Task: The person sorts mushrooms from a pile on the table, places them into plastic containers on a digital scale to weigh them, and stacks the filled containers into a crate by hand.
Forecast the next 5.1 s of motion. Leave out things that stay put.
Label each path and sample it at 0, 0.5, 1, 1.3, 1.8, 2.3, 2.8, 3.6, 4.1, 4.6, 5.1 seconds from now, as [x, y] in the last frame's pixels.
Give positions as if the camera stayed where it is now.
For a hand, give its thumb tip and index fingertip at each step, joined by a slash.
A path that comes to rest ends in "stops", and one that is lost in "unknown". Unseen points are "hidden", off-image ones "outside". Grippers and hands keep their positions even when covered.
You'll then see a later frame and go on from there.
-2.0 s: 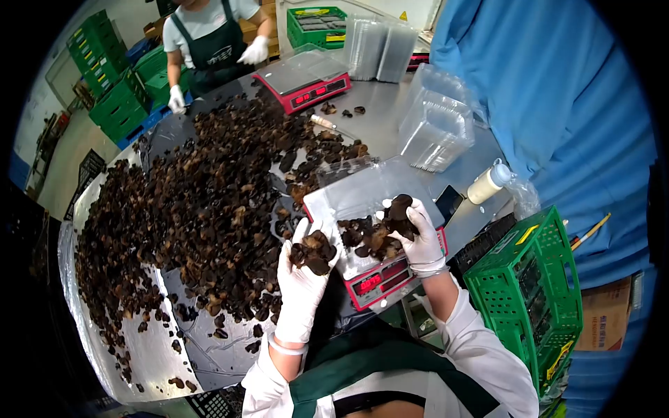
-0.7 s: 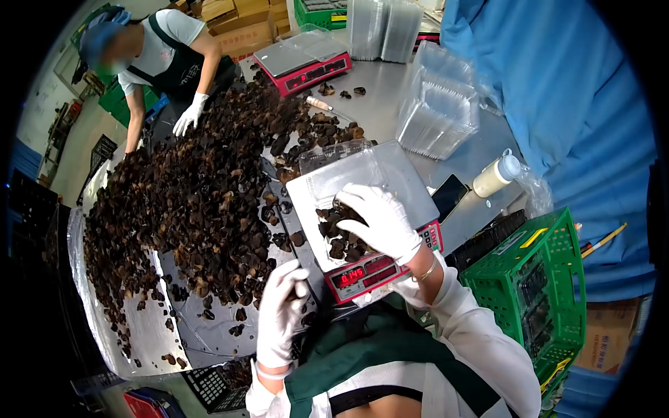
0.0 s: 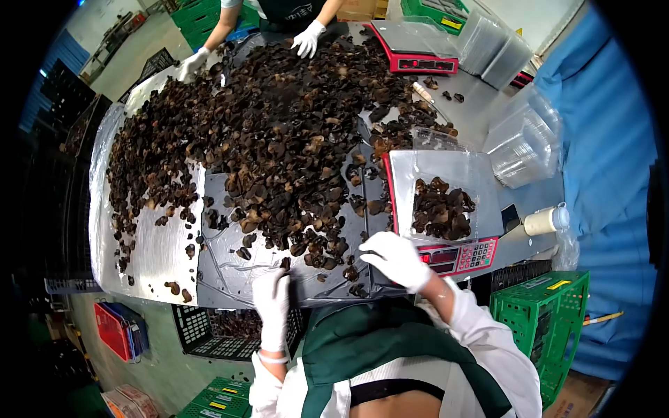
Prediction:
few dark mushroom pieces: hidden hidden hidden [293, 239] [308, 238] [304, 261] [462, 212] hidden hidden hidden hidden
dark mushroom piece: hidden hidden hidden hidden [270, 244] [266, 254] [343, 238] hidden hidden hidden hidden
left hand: [287, 280]/[282, 272] [295, 273]/[289, 267] [288, 272]/[287, 266] [255, 262]/[255, 254] [266, 248]/[266, 247] [257, 256]/[261, 250] [334, 239]/[336, 233] [365, 219]/[365, 211] [309, 256]/[310, 253] [374, 250]/[371, 234] [371, 209]/[370, 202]
right hand: [363, 258]/[364, 250] [348, 255]/[342, 247] [315, 226]/[309, 217] [292, 248]/[290, 232] [312, 236]/[301, 229] [300, 266]/[303, 258] [453, 220]/[462, 200] [497, 217]/[497, 213] [465, 227]/[467, 220] [471, 224]/[473, 218] [485, 232]/[489, 225]

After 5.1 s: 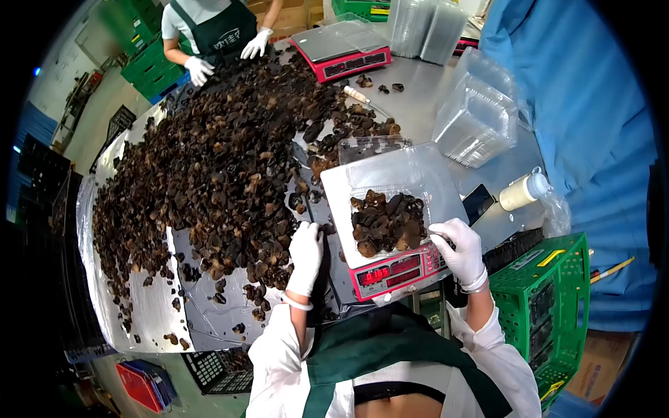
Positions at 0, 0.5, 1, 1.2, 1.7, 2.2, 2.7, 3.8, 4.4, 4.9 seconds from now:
clear plastic clamshell container: [385, 204] [385, 204] [385, 204] [385, 204] [388, 222] [381, 228] [427, 283] hidden hidden hidden
clear plastic clamshell container: hidden hidden hidden hidden hidden hidden hidden hidden [475, 106] [384, 213]
dark mushroom piece: [325, 229] [344, 217] hidden hidden hidden hidden hidden hidden hidden hidden
left hand: [320, 233]/[318, 227] [344, 217]/[347, 213] [245, 248]/[250, 241] [180, 356]/[178, 341] [340, 253]/[344, 241] [353, 263]/[348, 261] [417, 257]/[419, 236] [433, 308]/[439, 293] [262, 343]/[259, 335] [248, 294]/[238, 281]
right hand: [434, 237]/[437, 228] [435, 229]/[434, 223] [461, 227]/[462, 222] [459, 213]/[461, 202] [432, 217]/[434, 198] [423, 251]/[422, 243] [480, 290]/[499, 251] [538, 169]/[539, 163] [505, 112]/[512, 121] [385, 279]/[385, 260]

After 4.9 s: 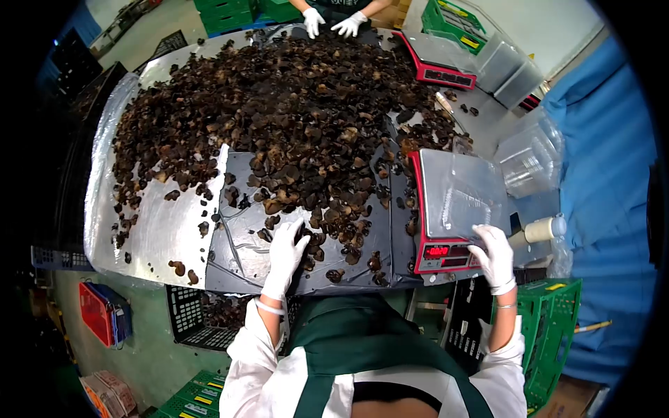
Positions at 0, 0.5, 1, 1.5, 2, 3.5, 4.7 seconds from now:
handful of dark mushrooms: hidden hidden hidden hidden [316, 244] [452, 194] hidden
handful of dark mushrooms: hidden hidden hidden hidden [343, 239] [487, 205] hidden
left hand: [307, 237]/[302, 221] [287, 241]/[280, 240] [329, 234]/[331, 217] [297, 244]/[290, 240] [313, 242]/[313, 227] [448, 206]/[460, 177] [338, 280]/[337, 270]
right hand: [471, 245]/[476, 229] [339, 247]/[334, 237] [353, 223]/[346, 204] [376, 227]/[370, 215] [344, 239]/[340, 231] [499, 195]/[487, 194] [382, 228]/[371, 224]

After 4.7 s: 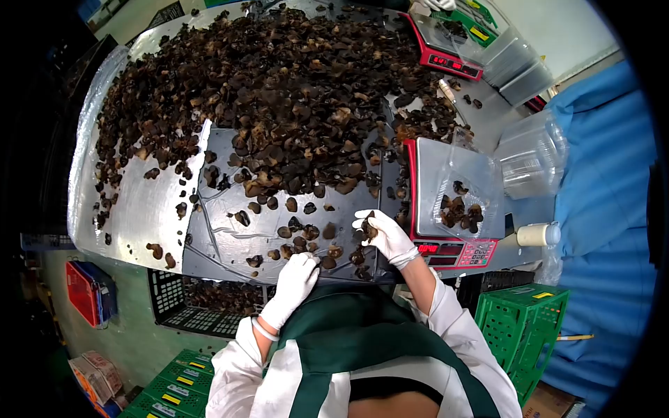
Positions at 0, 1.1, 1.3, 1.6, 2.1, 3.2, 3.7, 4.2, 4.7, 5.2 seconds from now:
handful of dark mushrooms: [367, 229] [345, 240] [421, 208] [469, 210] hidden hidden hidden hidden hidden hidden
left hand: [318, 272]/[318, 261] [324, 242]/[332, 230] [319, 254]/[318, 247] [342, 273]/[341, 245] [336, 264]/[343, 251] [308, 253]/[301, 222] [246, 271]/[243, 264] [234, 261]/[227, 251] [293, 232]/[286, 205] [271, 275]/[263, 252]
right hand: [369, 220]/[357, 214] [354, 216]/[332, 220] [435, 191]/[414, 189] [477, 199]/[486, 182] [360, 276]/[357, 268] [460, 190]/[462, 188] [301, 182]/[306, 140] [283, 224]/[262, 205] [315, 233]/[314, 196] [356, 232]/[362, 208]

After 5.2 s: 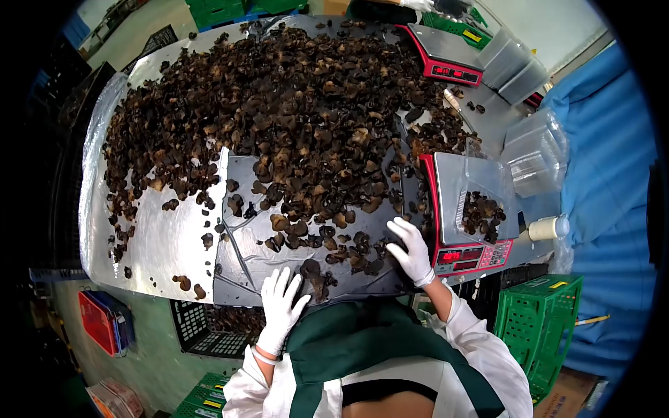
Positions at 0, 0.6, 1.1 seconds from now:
handful of dark mushrooms: hidden [348, 248] [365, 234]
left hand: [307, 297]/[298, 276] [306, 286]/[302, 275] [297, 266]/[307, 260]
right hand: [386, 249]/[391, 225] [349, 263]/[343, 244] [371, 220]/[354, 214]

